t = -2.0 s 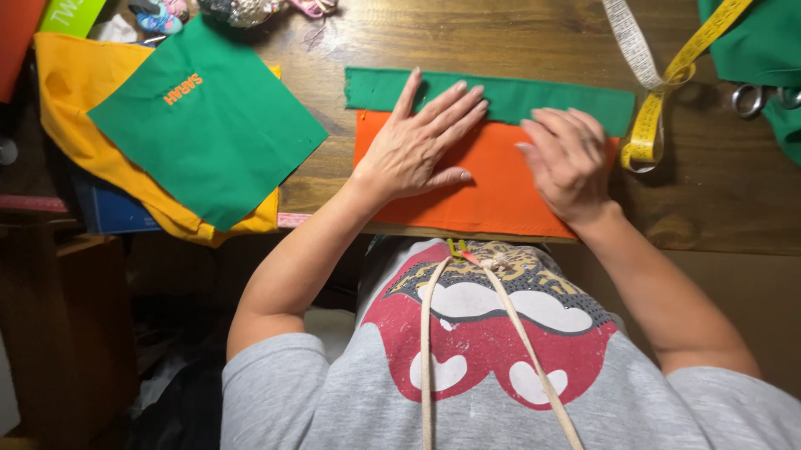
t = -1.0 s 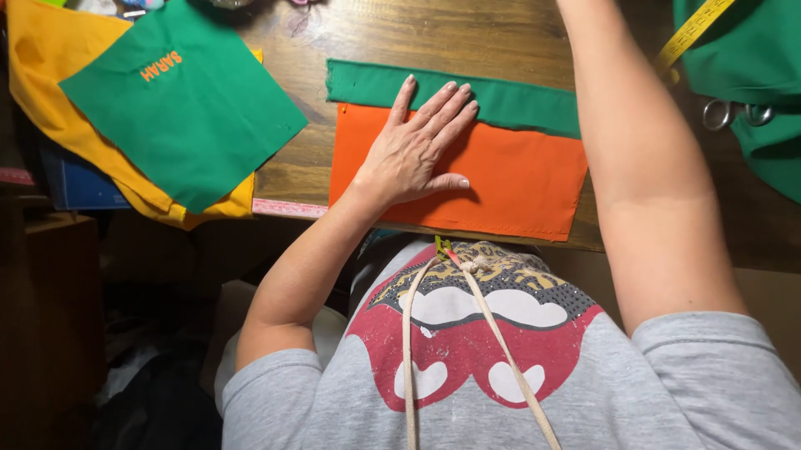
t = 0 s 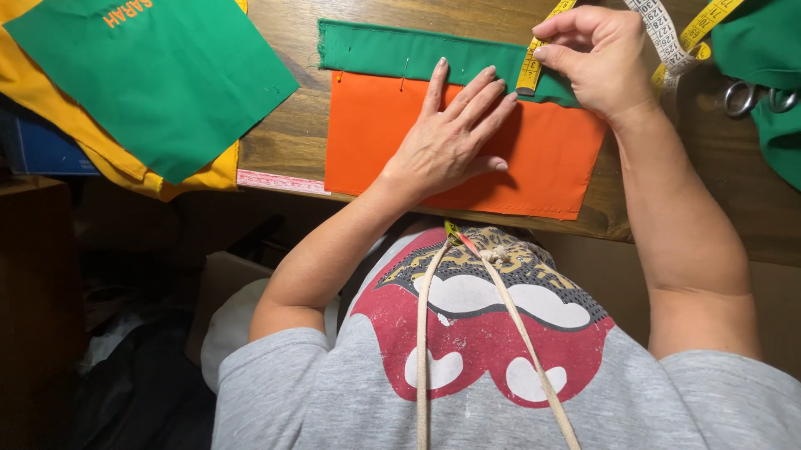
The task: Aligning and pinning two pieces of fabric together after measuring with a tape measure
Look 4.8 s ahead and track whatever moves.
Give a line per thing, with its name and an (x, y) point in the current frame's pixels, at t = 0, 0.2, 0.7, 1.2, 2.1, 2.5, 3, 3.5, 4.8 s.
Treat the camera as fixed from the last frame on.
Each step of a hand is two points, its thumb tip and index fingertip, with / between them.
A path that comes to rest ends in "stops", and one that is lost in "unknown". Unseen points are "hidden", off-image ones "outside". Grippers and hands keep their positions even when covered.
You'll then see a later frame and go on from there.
yellow and white tape measure: (671, 50) (670, 49) (685, 40) (685, 37) (681, 56) stops
folded green fabric strip: (471, 60) (471, 60) (471, 60) (471, 60) (482, 54) (484, 53) (486, 53) (487, 54) (490, 58)
left hand: (512, 165)/(514, 97) (524, 167)/(525, 91) (525, 167)/(527, 87) (524, 162)/(524, 86) (500, 81)/(497, 72) (501, 76)/(495, 75) (481, 80)/(488, 70) (482, 85)/(489, 83) (528, 155)/(539, 79)
right hand: (533, 51)/(536, 31) (533, 49)/(535, 31) (532, 32)/(544, 12) (532, 31)/(544, 12) (538, 85)/(544, 77) (518, 84)/(527, 75) (532, 81)/(530, 85) (538, 83)/(531, 85) (565, 96)/(572, 82)

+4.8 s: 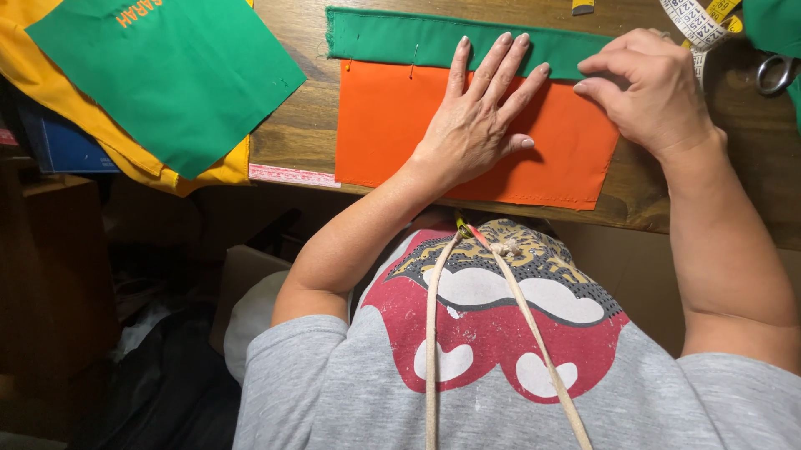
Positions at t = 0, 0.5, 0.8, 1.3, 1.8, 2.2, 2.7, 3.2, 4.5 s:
left hand: (537, 145)/(547, 65) (537, 145)/(549, 64) (539, 144)/(550, 64) (537, 145)/(546, 64) (554, 159)/(568, 74) (558, 157)/(569, 74) (562, 157)/(568, 75) (557, 161)/(563, 75) (569, 163)/(583, 80)
right hand: (576, 82)/(583, 67) (591, 72)/(593, 81) (576, 71)/(579, 67) (569, 76)/(568, 76) (588, 84)/(589, 73) (601, 73)/(599, 78) (598, 99)/(583, 76) (584, 99)/(585, 80) (640, 92)/(625, 88)

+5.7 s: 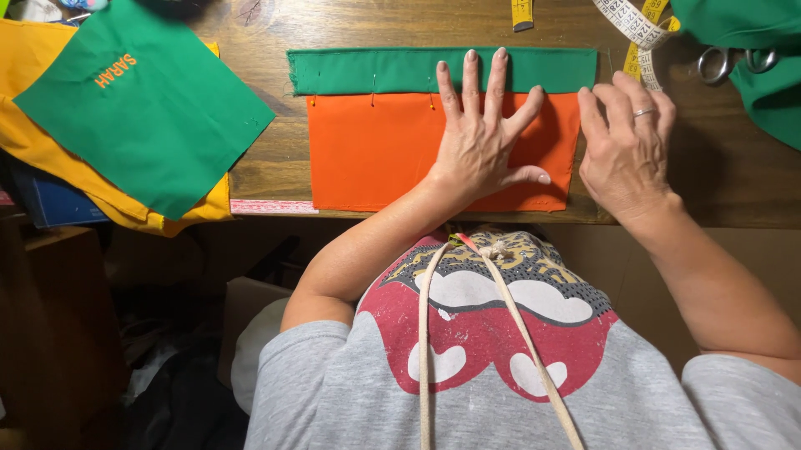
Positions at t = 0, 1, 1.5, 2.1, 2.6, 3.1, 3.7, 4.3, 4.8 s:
yellow and white tape measure: (643, 32) (605, 14) (605, 12) (597, 13) (611, 14) (610, 16) (586, 28) (651, 45) (651, 45)
left hand: (554, 186)/(540, 88) (556, 189)/(554, 88) (558, 188)/(556, 88) (560, 187)/(558, 90) (559, 185)/(558, 89) (558, 188)/(546, 82) stops
right hand: (596, 120)/(584, 90) (570, 59)/(590, 53) (569, 54)/(588, 47) (560, 68)/(611, 34) (564, 68)/(576, 50) (564, 67)/(578, 50) outside/(634, 28) (582, 92)/(586, 78) (586, 93)/(584, 89)

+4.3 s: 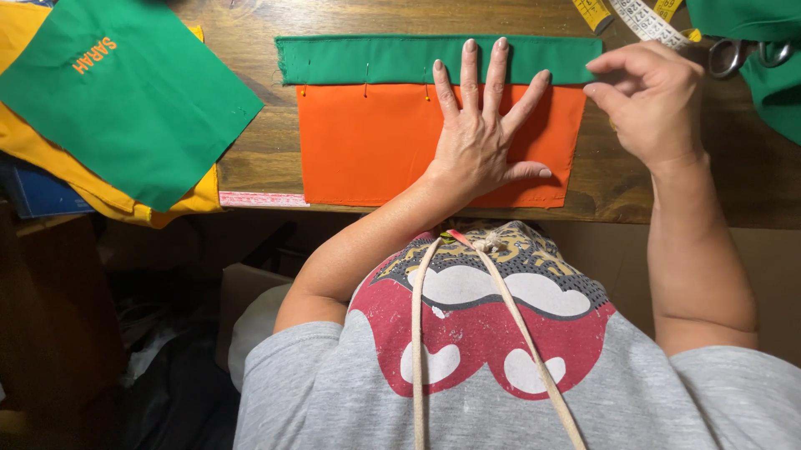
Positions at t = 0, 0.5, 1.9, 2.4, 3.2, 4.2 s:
left hand: (556, 184)/(549, 74) (558, 183)/(551, 73) (561, 181)/(559, 78) (563, 181)/(562, 78) (562, 178)/(558, 79) (540, 164)/(557, 77)
right hand: (587, 83)/(593, 69) (592, 85)/(590, 80) (596, 89)/(588, 83) (599, 67)/(596, 83) (577, 116)/(579, 84) (512, 166)/(558, 78)

